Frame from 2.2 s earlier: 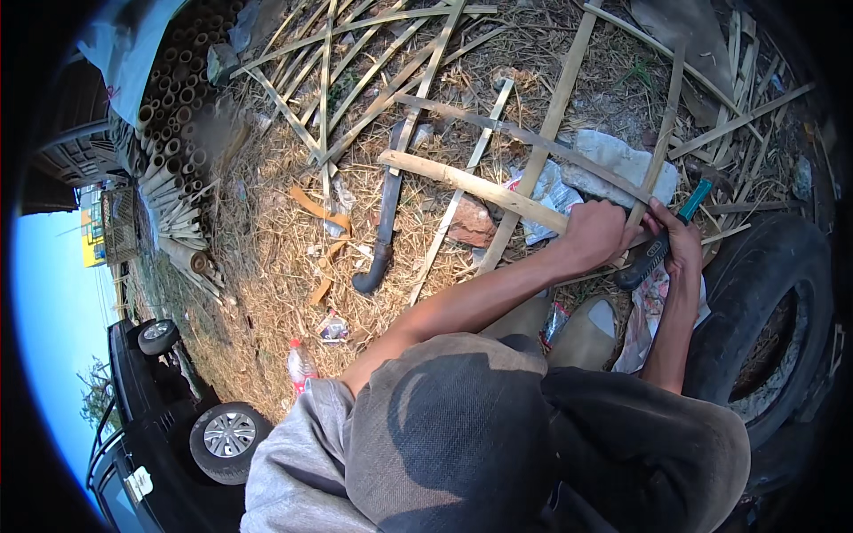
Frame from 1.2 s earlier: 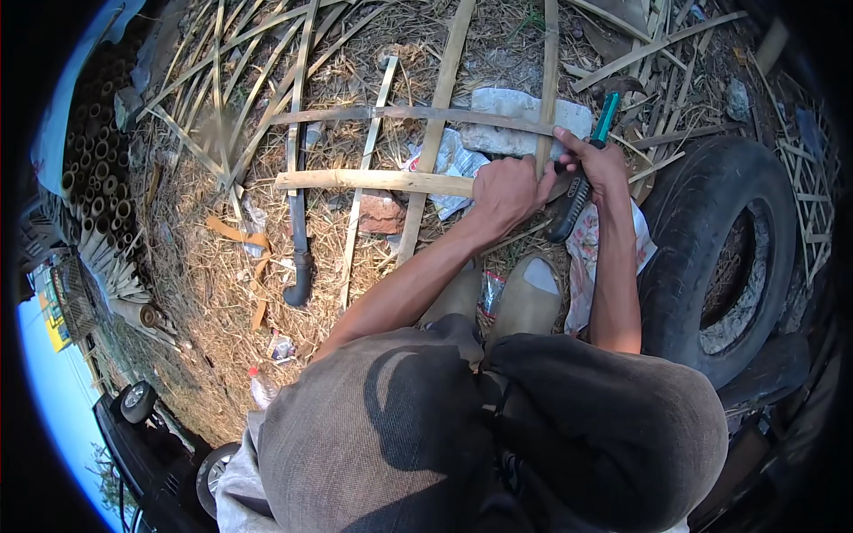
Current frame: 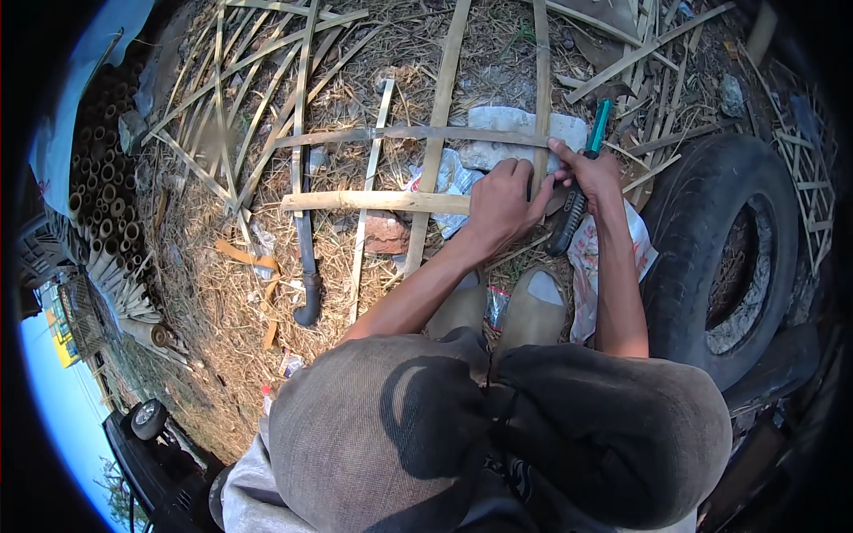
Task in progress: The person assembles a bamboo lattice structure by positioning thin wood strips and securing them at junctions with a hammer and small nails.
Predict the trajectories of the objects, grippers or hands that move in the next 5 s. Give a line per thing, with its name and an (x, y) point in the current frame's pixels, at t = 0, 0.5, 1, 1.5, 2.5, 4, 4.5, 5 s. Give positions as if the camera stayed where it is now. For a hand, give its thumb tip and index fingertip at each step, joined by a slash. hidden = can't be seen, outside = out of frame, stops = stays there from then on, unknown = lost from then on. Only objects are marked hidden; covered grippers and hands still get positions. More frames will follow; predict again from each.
claw hammer with teal and black handle: (594, 140) (604, 175) (516, 310) (519, 294) (519, 294) (519, 294) (519, 294) (511, 289)
L-shaped bamboo frame: (540, 167) (534, 178) (534, 176) (524, 175) (534, 178) stops
thin grey-brown bamboo strip: (420, 132) (429, 132) (447, 129) (460, 133) (428, 128) stops
small nail: hidden hidden hidden (601, 266) (555, 179) (542, 141) stops
left hand: (553, 184)/(528, 173) (566, 201)/(533, 136) (533, 182)/(534, 131) (521, 181)/(527, 130) (533, 188)/(533, 134) (535, 153)/(539, 138) (547, 147)/(545, 136) (543, 141)/(546, 139)
right hand: (551, 141)/(564, 160) (587, 166)/(584, 197) (529, 331)/(547, 322) (597, 276)/(600, 271) (560, 182)/(566, 182) (549, 145)/(548, 136) (552, 147)/(565, 123) (495, 287)/(518, 257)

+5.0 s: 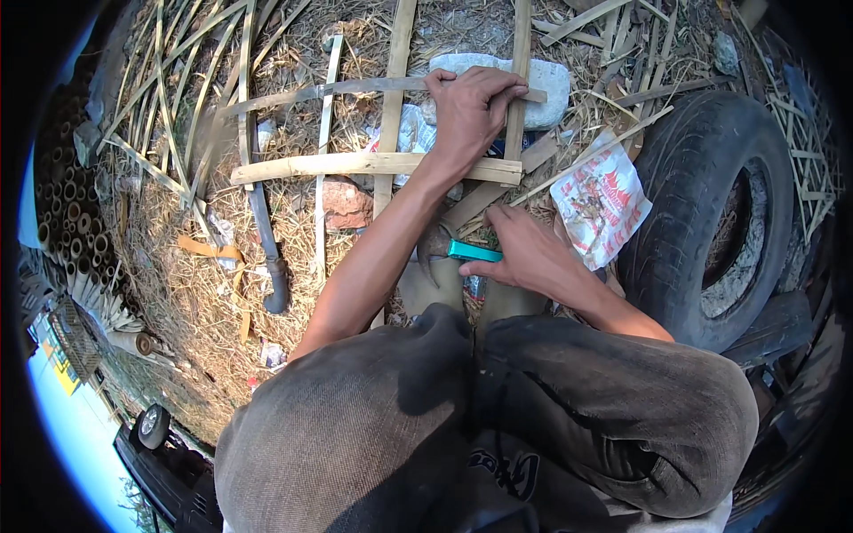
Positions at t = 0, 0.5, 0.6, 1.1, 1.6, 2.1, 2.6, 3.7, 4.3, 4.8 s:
claw hammer with teal and black handle: (490, 256) (478, 257) (497, 258) (591, 139) (572, 145) (570, 143) (600, 141) (564, 142) (563, 141) (591, 137)
right hand: (472, 256)/(496, 221) (484, 267)/(491, 254) (498, 271)/(506, 259) (589, 150)/(588, 159) (554, 151)/(560, 159) (558, 149)/(566, 158) (579, 144)/(583, 155) (556, 152)/(568, 158) (560, 146)/(568, 156) (571, 143)/(576, 155)

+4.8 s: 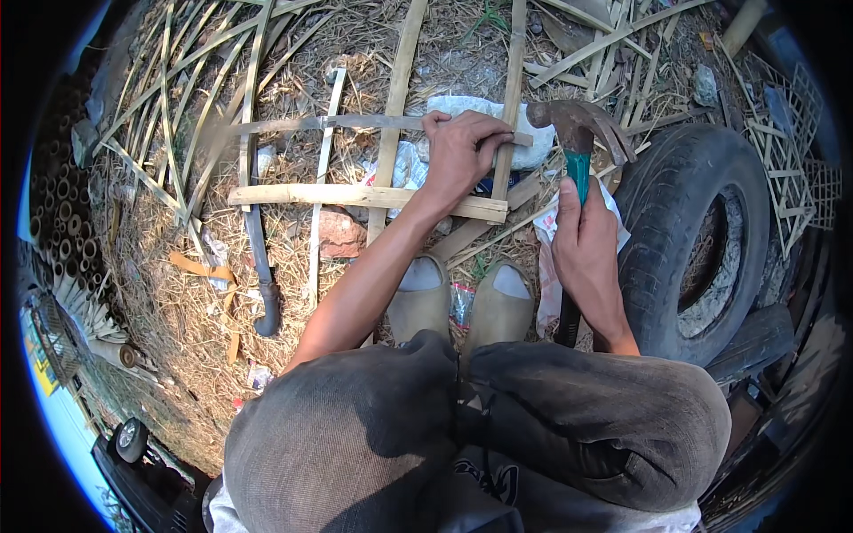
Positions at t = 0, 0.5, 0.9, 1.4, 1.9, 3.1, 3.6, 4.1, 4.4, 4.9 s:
claw hammer with teal and black handle: (578, 177) (572, 182) (563, 182) (578, 186) (562, 192) (567, 185) (571, 181) (567, 181) (574, 178) (562, 179)
right hand: (560, 183)/(564, 194) (559, 185)/(562, 193) (554, 186)/(560, 191) (557, 188)/(562, 191) (548, 196)/(557, 193) (557, 186)/(562, 193) (560, 183)/(561, 194) (556, 187)/(561, 198) (565, 185)/(569, 193) (550, 184)/(557, 193)

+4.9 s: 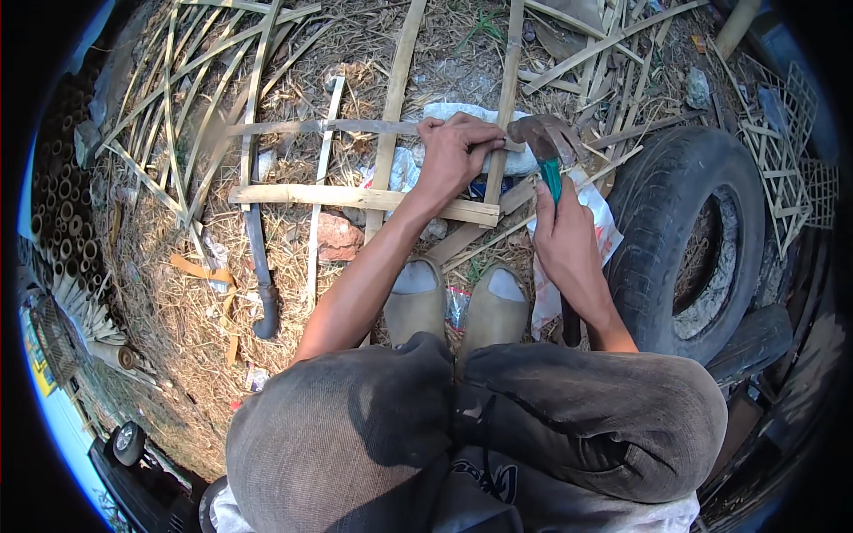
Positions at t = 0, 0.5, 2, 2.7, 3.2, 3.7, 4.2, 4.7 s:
claw hammer with teal and black handle: (552, 183) (561, 185) (558, 181) (576, 164) (555, 179) (604, 137) (582, 138) (572, 152)
left hand: (494, 144)/(499, 140) (495, 145)/(499, 138) (495, 144)/(495, 136) (486, 142)/(482, 131) (494, 145)/(490, 133) stops
right hand: (539, 188)/(547, 196) (544, 189)/(550, 199) (551, 192)/(546, 203) (569, 175)/(562, 195) (556, 174)/(558, 197) (594, 145)/(586, 187) (572, 151)/(582, 192) (567, 151)/(587, 188)

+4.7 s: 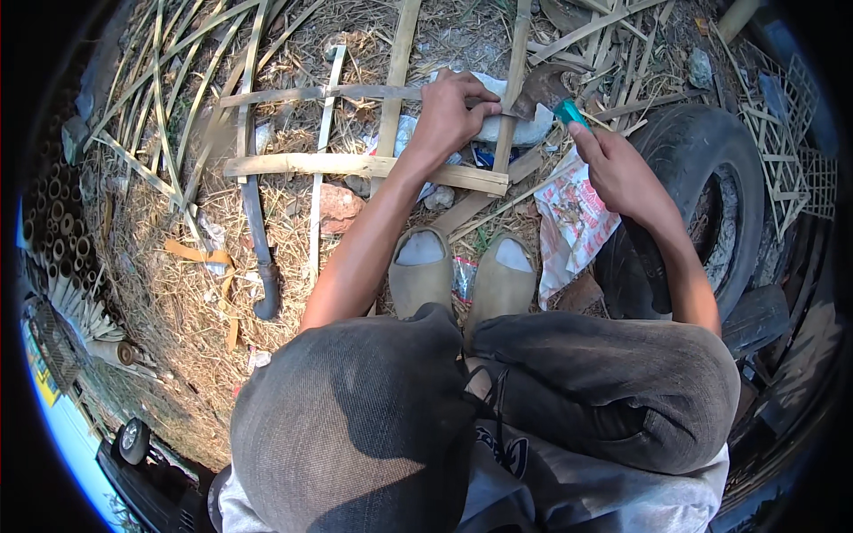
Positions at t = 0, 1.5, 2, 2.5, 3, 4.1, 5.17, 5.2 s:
claw hammer with teal and black handle: (574, 120) (558, 123) (576, 82) (564, 121) (549, 141) (551, 154) (589, 156) (588, 157)
L-shaped bamboo frame: (504, 144) (504, 142) (485, 141) (497, 142) (497, 146) (501, 146) (471, 207) (463, 210)
thin grey-brown bamboo strip: (369, 92) (374, 97) (352, 99) (367, 96) (367, 94) (372, 93) (354, 126) (351, 129)
left hand: (493, 108)/(489, 100) (491, 113)/(490, 107) (481, 111)/(479, 103) (488, 111)/(485, 102) (492, 110)/(489, 101) (487, 109)/(483, 100) (476, 169)/(455, 154) (474, 183)/(448, 162)
right hand: (571, 118)/(590, 156) (561, 120)/(578, 154) (571, 93)/(583, 133) (561, 118)/(569, 150) (552, 141)/(562, 165) (550, 149)/(558, 163) (584, 158)/(573, 189) (582, 161)/(571, 190)

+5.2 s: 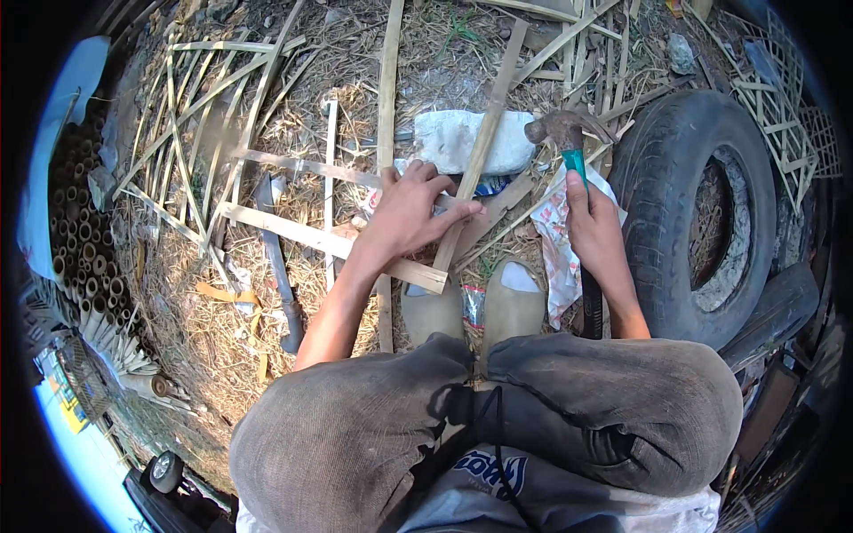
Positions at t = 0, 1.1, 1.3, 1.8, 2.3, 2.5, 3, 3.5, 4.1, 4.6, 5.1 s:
claw hammer with teal and black handle: (576, 169) (549, 188) (552, 182) (529, 190) (505, 196) (482, 200) (402, 168) (457, 147) (477, 151) (549, 168) (559, 195)
L-shaped bamboo frame: (450, 237) (390, 308) (347, 280) (282, 219) (282, 219) (282, 219) (282, 219) (290, 223) (284, 234) (248, 238) (335, 199)
thin grey-brown bamboo strip: (349, 175) (299, 218) (286, 173) (293, 152) (283, 116) (283, 116) (283, 116) (283, 116) (281, 132) (273, 133) (388, 87)
thin pale bamboo strip: (329, 200) (329, 200) (329, 200) (329, 200) (304, 238) (299, 248) (120, 127) (349, 69) (344, 83) (351, 88) (445, 108)
left hand: (469, 211)/(445, 195) (276, 186)/(263, 194) (257, 131)/(247, 135) (322, 251)/(302, 252) (294, 347)/(289, 349) (256, 376)/(253, 396) (187, 259)/(205, 270) (378, 126)/(371, 131) (379, 161)/(371, 182) (403, 157)/(386, 177) (423, 189)/(405, 204)
right hand: (569, 174)/(566, 205) (537, 189)/(535, 203) (535, 184)/(535, 196) (518, 189)/(523, 198) (492, 196)/(506, 210) (456, 206)/(473, 213) (392, 176)/(411, 182) (449, 147)/(463, 148) (465, 147)/(477, 151) (549, 161)/(548, 178) (550, 192)/(545, 204)

